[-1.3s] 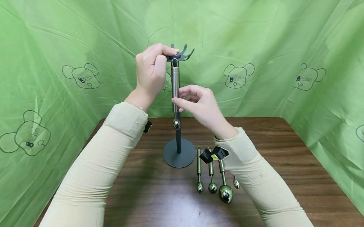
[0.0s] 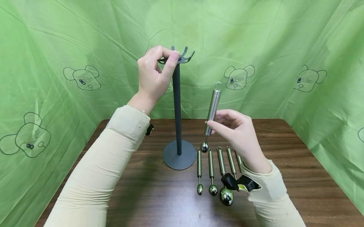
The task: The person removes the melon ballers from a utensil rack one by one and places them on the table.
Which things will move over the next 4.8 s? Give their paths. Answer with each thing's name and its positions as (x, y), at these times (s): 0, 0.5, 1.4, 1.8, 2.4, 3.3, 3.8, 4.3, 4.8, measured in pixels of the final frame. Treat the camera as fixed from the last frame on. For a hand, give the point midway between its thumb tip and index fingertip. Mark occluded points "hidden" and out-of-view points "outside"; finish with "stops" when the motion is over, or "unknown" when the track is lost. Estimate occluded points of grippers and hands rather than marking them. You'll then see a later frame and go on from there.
small stainless steel melon baller: (212, 117) (230, 127) (248, 137) (251, 141) (254, 146) (254, 152) (254, 155) (253, 159) (250, 161)
right hand: (208, 121) (228, 130) (247, 137) (251, 140) (254, 143) (254, 149) (254, 152) (253, 156) (250, 159)

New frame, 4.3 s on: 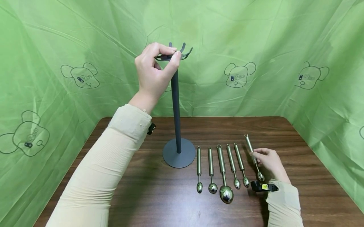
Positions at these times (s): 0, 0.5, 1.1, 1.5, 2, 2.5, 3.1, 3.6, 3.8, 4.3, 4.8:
small stainless steel melon baller: (253, 157) (250, 160) (250, 161) (250, 161) (251, 162) (250, 162) (249, 161) (249, 162) (249, 162) (246, 162) hidden
left hand: (174, 52) (174, 52) (174, 52) (173, 52) (174, 52) (175, 53) (175, 53) (174, 53) (172, 52) (151, 61) unknown

